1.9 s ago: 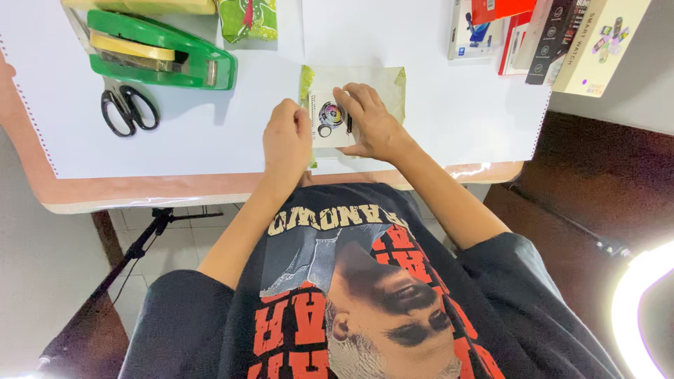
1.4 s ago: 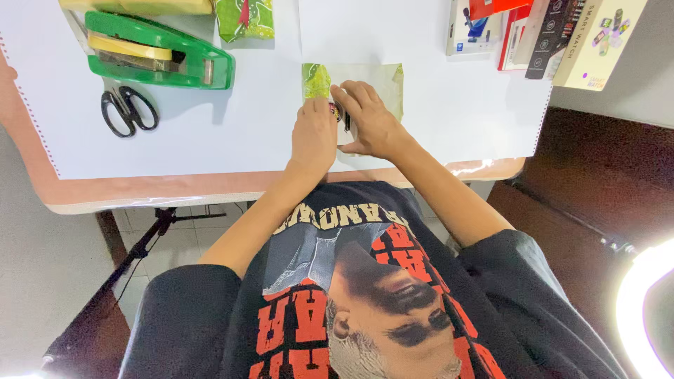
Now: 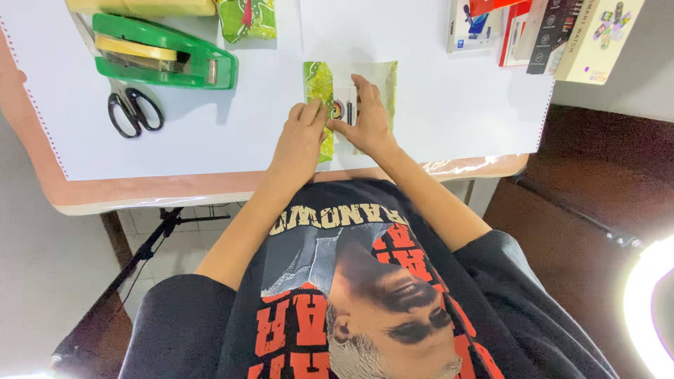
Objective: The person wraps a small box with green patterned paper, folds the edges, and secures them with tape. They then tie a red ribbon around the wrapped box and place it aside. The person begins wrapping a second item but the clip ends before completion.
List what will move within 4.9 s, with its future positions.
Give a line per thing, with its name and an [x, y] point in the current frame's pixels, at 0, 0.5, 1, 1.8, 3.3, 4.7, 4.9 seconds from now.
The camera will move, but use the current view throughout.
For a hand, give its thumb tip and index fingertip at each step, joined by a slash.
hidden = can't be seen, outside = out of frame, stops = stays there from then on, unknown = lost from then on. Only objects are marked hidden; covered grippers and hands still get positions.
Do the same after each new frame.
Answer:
green patterned wrapping paper: [349, 109] [350, 110] [335, 111] stops
left hand: [321, 137]/[324, 108] [324, 137]/[329, 105] [325, 133]/[332, 108] [326, 132]/[329, 91] [332, 119]/[312, 89] [310, 107]/[309, 98] [314, 112]/[308, 98]
right hand: [331, 124]/[356, 76] [391, 109]/[402, 114] [362, 112]/[362, 108] [359, 120]/[371, 95] [346, 122]/[375, 90] [339, 119]/[365, 87] [340, 119]/[365, 87]

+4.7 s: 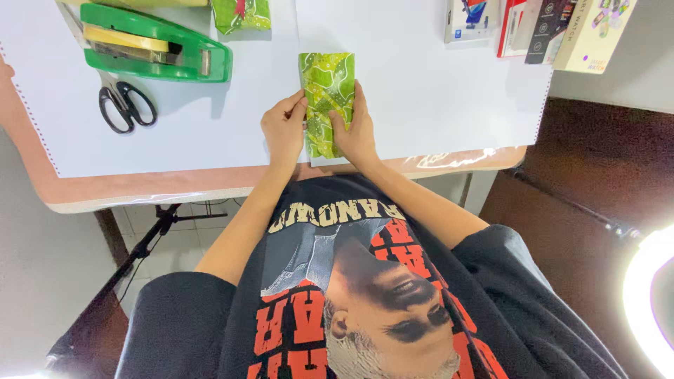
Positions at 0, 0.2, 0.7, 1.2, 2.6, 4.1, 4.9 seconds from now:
right hand: [333, 113]/[359, 80] [334, 113]/[359, 80] [343, 103]/[355, 77] [333, 120]/[335, 95] [315, 125]/[332, 95] [320, 121]/[323, 94] [323, 120]/[323, 92]

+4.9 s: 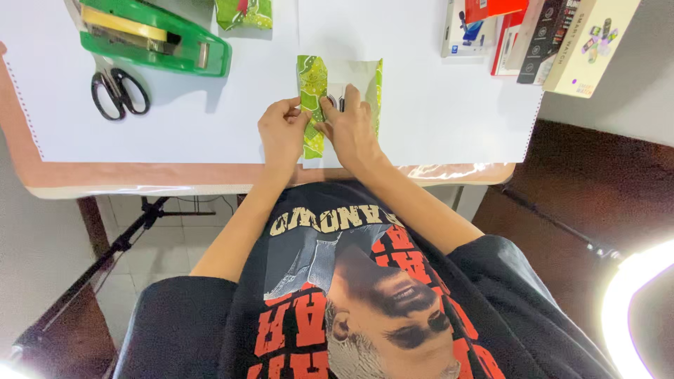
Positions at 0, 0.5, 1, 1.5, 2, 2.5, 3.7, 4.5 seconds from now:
left hand: [307, 112]/[299, 101] [308, 112]/[314, 97] [312, 114]/[318, 98] [314, 113]/[321, 94] [315, 113]/[322, 94] [315, 113]/[319, 99] [317, 108]/[312, 90] [317, 108]/[313, 103]
right hand: [321, 125]/[323, 97] [358, 119]/[398, 85] [368, 111]/[363, 129] [385, 103]/[358, 96] [363, 111]/[357, 93] [348, 105]/[354, 75] [334, 108]/[349, 74] [342, 159]/[356, 146]

